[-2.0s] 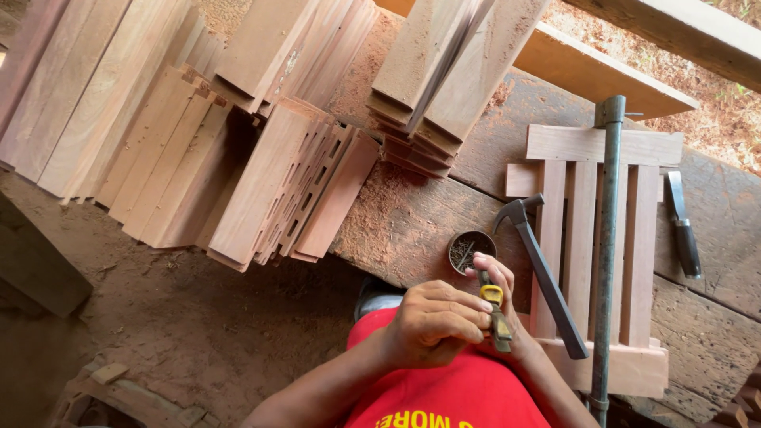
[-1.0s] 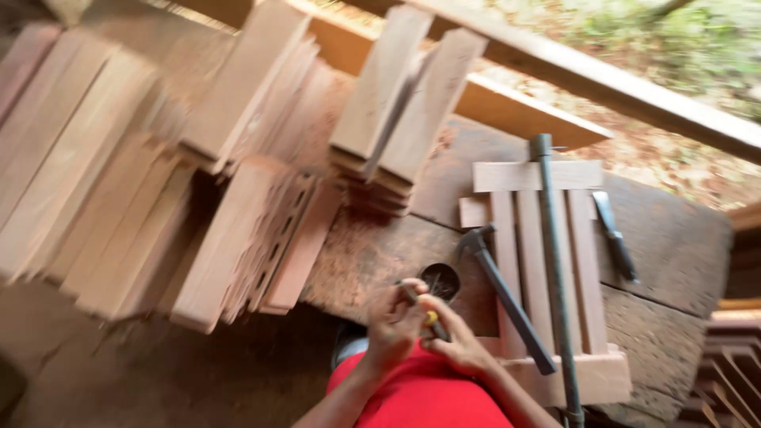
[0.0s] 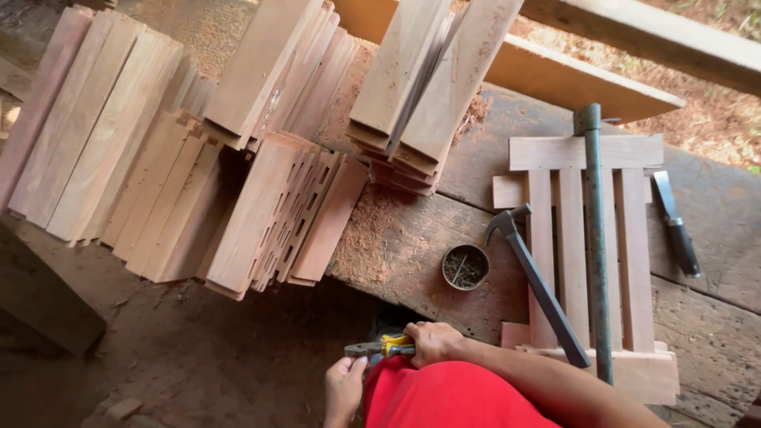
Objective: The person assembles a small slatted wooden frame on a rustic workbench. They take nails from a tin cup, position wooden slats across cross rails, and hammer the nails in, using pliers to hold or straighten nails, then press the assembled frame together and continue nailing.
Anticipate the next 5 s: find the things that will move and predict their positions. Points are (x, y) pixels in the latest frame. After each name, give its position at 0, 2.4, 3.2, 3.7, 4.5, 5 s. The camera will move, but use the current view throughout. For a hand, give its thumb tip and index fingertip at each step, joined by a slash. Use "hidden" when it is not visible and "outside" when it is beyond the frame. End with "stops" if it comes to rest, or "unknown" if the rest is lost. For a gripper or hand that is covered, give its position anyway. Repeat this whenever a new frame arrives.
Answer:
yellow-handled pliers: (386, 346) hidden (472, 236) stops
claw hammer: (536, 281) (666, 341) (684, 323) (729, 291) (712, 298) (708, 297)
left hand: (362, 360)/(370, 365) (671, 179)/(661, 184) stops
right hand: (413, 359)/(414, 342) (630, 383)/(640, 374) (649, 368)/(657, 360) (691, 340)/(699, 329) (678, 346)/(683, 335) (674, 344)/(677, 334)

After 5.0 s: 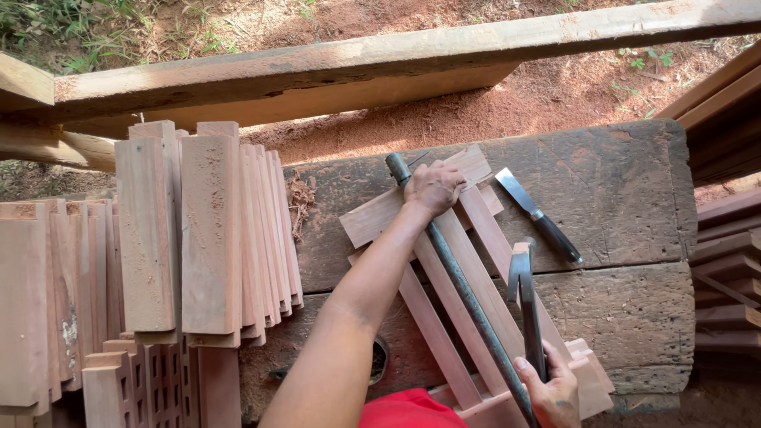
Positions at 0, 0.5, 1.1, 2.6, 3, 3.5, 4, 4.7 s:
claw hammer: (528, 307) (516, 249) (490, 232) (502, 220) (487, 205) (488, 219) (481, 212) (504, 251)
left hand: (460, 182)/(457, 187) (462, 186)/(461, 187) (458, 184)/(458, 193) (401, 167)/(380, 143) (399, 168)/(382, 146) (399, 165)/(381, 145) (395, 163)/(378, 142) (407, 168)/(386, 141)
right hand: (521, 365)/(527, 344) (511, 303)/(515, 282) (493, 277)/(502, 255) (491, 274)/(504, 256) (484, 253)/(498, 239) (481, 264)/(493, 255) (479, 251)/(491, 245) (498, 302)/(508, 290)

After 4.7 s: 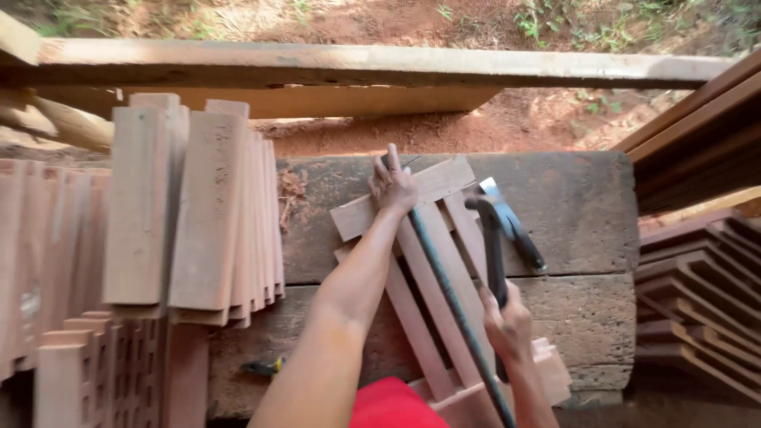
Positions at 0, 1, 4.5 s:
claw hammer: (493, 247) outside outside
long metal bar clamp: (458, 309) (458, 309) (474, 338)
left hand: (407, 169)/(390, 142) (216, 423)/(226, 403) (479, 349)/(491, 365)
right hand: (487, 293)/(495, 285) outside outside

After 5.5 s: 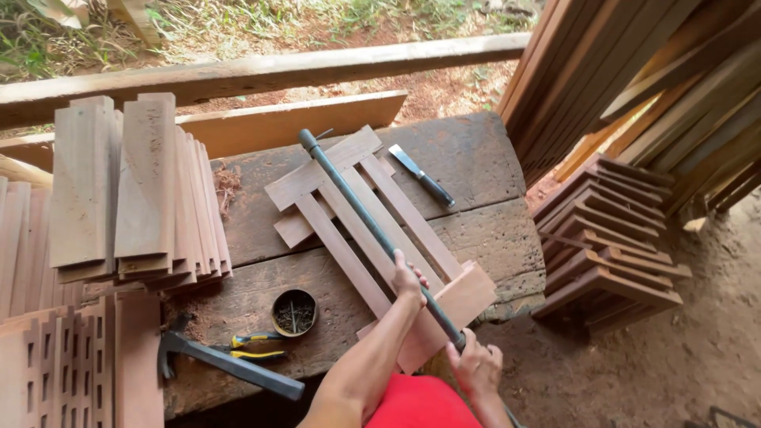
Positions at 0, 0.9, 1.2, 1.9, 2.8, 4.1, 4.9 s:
long metal bar clamp: (410, 276) (529, 238) (512, 231) stops
left hand: (392, 252)/(409, 266) (520, 267)/(519, 283) (419, 361)/(400, 344) (404, 384)/(366, 348) (389, 386)/(359, 348) (407, 382)/(369, 341) (407, 376)/(366, 341)
right hand: (453, 344)/(469, 330) (540, 303)/(549, 303) (524, 278)/(531, 278) (521, 274)/(548, 261) (511, 278)/(494, 288) (481, 290)/(475, 303) (487, 294)/(477, 308)

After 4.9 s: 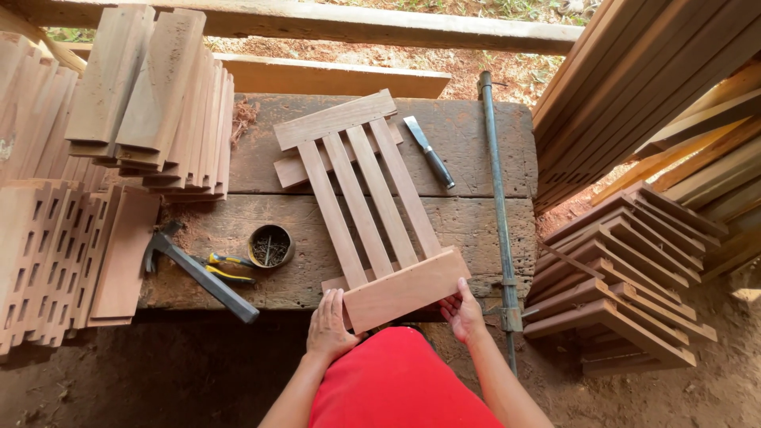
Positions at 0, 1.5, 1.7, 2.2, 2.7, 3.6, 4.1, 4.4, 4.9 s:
left hand: (367, 333)/(338, 289) (367, 331)/(340, 289) (367, 331)/(339, 289) (368, 332)/(339, 289) (367, 339)/(341, 288) (349, 330)/(335, 287) (212, 278)/(198, 261) (233, 252)/(225, 240) (206, 310)/(197, 301)
right hand: (465, 280)/(453, 291) (466, 279)/(453, 290) (466, 279)/(453, 290) (466, 279)/(453, 291) (460, 276)/(458, 282) (452, 287)/(446, 293) (409, 303)/(403, 308) (403, 305)/(400, 311) (394, 308)/(390, 325)

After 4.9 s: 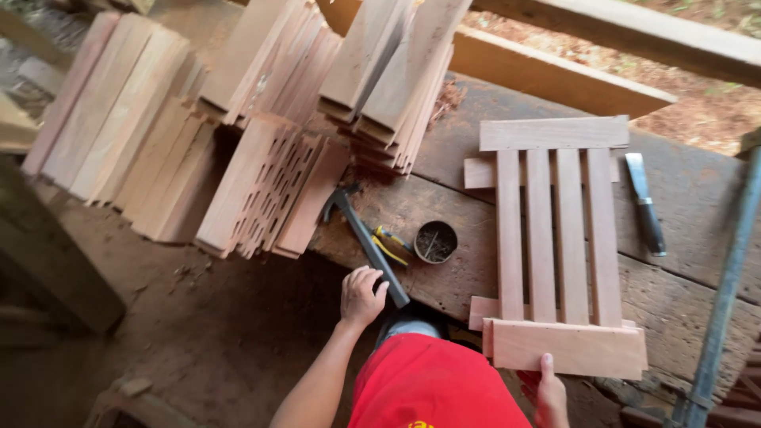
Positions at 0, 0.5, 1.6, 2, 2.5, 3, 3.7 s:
short wooden support board: (541, 171) (541, 171) (541, 171) (539, 177) (534, 155) (529, 151) (529, 151)
left hand: (385, 285)/(380, 273) (394, 249)/(393, 252) (449, 179)/(456, 177) (474, 191)/(474, 162) (465, 172)/(469, 147) (426, 196)/(432, 181) (305, 279)/(305, 271)
right hand: (550, 358)/(531, 367) (517, 355)/(506, 361) (490, 254)/(546, 237) (493, 240)/(545, 220) (495, 239)/(538, 219) (439, 251)/(448, 240) (383, 273)/(391, 249)

